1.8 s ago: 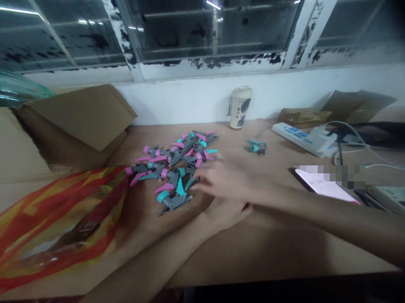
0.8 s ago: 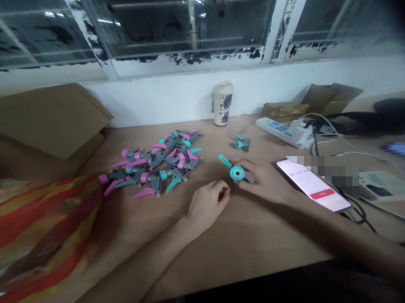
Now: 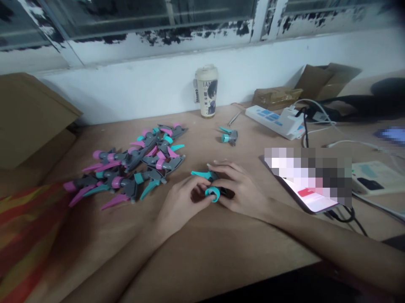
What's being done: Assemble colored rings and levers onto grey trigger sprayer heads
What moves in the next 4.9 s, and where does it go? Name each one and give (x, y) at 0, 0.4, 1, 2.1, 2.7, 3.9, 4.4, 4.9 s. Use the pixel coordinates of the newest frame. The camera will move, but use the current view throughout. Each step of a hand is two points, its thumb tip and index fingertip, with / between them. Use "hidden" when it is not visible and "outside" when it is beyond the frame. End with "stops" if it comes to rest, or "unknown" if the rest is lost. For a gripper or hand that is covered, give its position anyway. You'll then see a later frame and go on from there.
left hand: (211, 196)/(210, 188) (205, 198)/(212, 189) (204, 192)/(207, 193) (206, 188)/(206, 195) (206, 193)/(208, 192) (208, 195)/(209, 194) (206, 191)/(210, 191) (209, 200)/(217, 193)

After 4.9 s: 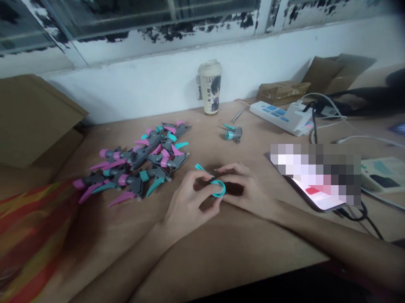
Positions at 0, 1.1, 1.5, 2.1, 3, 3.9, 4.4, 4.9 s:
grey sprayer head with teal ring and lever: (218, 186) (235, 140) stops
grey sprayer head with teal ring and lever: (154, 174) hidden hidden hidden (224, 184) (225, 183) (224, 188) (224, 190)
left hand: (214, 197)/(222, 190) (161, 156)/(164, 153) (124, 151)/(140, 148) (145, 161)/(154, 157) (209, 187)/(212, 180) (206, 185)/(210, 185) (213, 194)/(214, 187) (212, 194)/(213, 188)
right hand: (219, 193)/(215, 185) (192, 163)/(197, 160) (152, 179)/(155, 168) (150, 163)/(148, 160) (221, 186)/(211, 180) (220, 188)/(213, 179) (219, 192)/(212, 185) (217, 192)/(211, 186)

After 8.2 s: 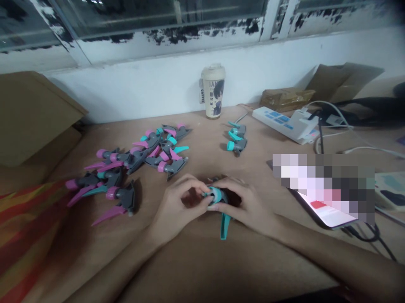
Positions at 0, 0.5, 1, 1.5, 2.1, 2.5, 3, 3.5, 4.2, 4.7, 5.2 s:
grey sprayer head with teal ring and lever: (220, 199) (221, 199) (223, 202) (219, 201) (220, 197) (221, 207) (220, 203) (236, 161) (255, 153) stops
left hand: (211, 198)/(209, 196) (211, 199)/(213, 198) (211, 201)/(216, 202) (208, 214)/(216, 202) (208, 212)/(219, 197) (214, 223)/(213, 208) (219, 222)/(218, 208) (191, 187)/(196, 188) (201, 197)/(205, 195) stops
right hand: (211, 207)/(209, 191) (212, 209)/(210, 192) (210, 214)/(213, 201) (211, 214)/(211, 196) (214, 210)/(214, 193) (214, 222)/(216, 199) (213, 214)/(215, 196) (226, 165)/(229, 154) unknown

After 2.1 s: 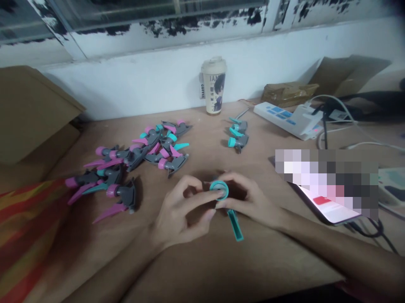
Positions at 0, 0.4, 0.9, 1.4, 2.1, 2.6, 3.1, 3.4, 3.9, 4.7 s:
grey sprayer head with teal ring and lever: (221, 194) (223, 203) (222, 200) (237, 157) (257, 149) stops
grey sprayer head with teal ring and lever: (171, 141) (171, 141) (171, 141) (171, 141) (171, 141) (171, 141) (176, 146) (182, 140) (212, 176) (215, 199)
left hand: (210, 209)/(221, 194) (216, 220)/(216, 205) (221, 219)/(220, 205) (193, 184)/(197, 185) (202, 194)/(207, 192) (203, 195)/(208, 192) (202, 194)/(206, 191) (198, 190)/(200, 179) (212, 195)/(200, 172) (219, 206)/(217, 189)
right hand: (216, 207)/(216, 190) (217, 219)/(218, 195) (215, 211)/(217, 193) (228, 162)/(230, 150) unknown

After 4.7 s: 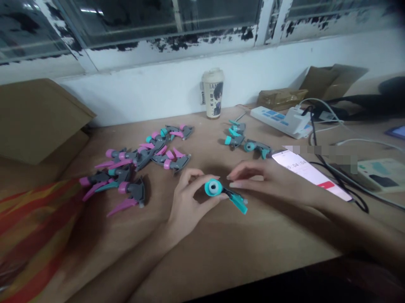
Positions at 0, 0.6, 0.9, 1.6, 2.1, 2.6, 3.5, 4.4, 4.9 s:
grey sprayer head with teal ring and lever: (219, 189) (217, 196) (224, 198) (228, 197) (229, 200) (229, 198) (227, 194) (230, 193) (231, 195)
left hand: (223, 195)/(220, 180) (220, 193)/(219, 176) (219, 200)/(217, 192) (215, 193)/(223, 192) (216, 196)/(220, 198) (220, 192)/(222, 194) (214, 194)/(220, 193) (217, 195)/(218, 190) (217, 196)/(220, 194)
right hand: (236, 186)/(229, 182) (220, 200)/(214, 194) (224, 204)/(220, 199) (220, 202)/(224, 200) (223, 206)/(223, 204) (223, 203)/(225, 201) (216, 202)/(221, 197) (221, 201)/(224, 193) (222, 202)/(218, 189)

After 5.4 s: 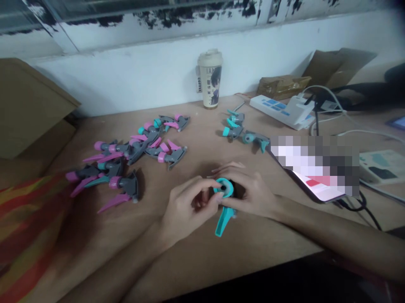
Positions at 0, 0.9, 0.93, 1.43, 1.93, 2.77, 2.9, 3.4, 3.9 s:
grey sprayer head with teal ring and lever: (225, 193) (223, 199) (223, 198) (224, 167) (217, 151) stops
grey sprayer head with teal ring and lever: (163, 122) (163, 122) (163, 122) (163, 122) (163, 122) (163, 122) (164, 130) (174, 97) (213, 135)
left hand: (218, 195)/(221, 191) (224, 210)/(225, 203) (224, 209)/(226, 202) (202, 183)/(205, 180) (198, 176)/(201, 174) (198, 181)/(202, 177) (199, 181)/(203, 177) (123, 117)/(128, 117) unknown
right hand: (217, 203)/(214, 185) (216, 207)/(215, 196) (216, 206)/(216, 195) (213, 171)/(210, 158) (185, 135)/(188, 130) (154, 126)/(153, 120) (162, 128)/(161, 122) (171, 108)/(170, 102) (205, 134)/(208, 136)

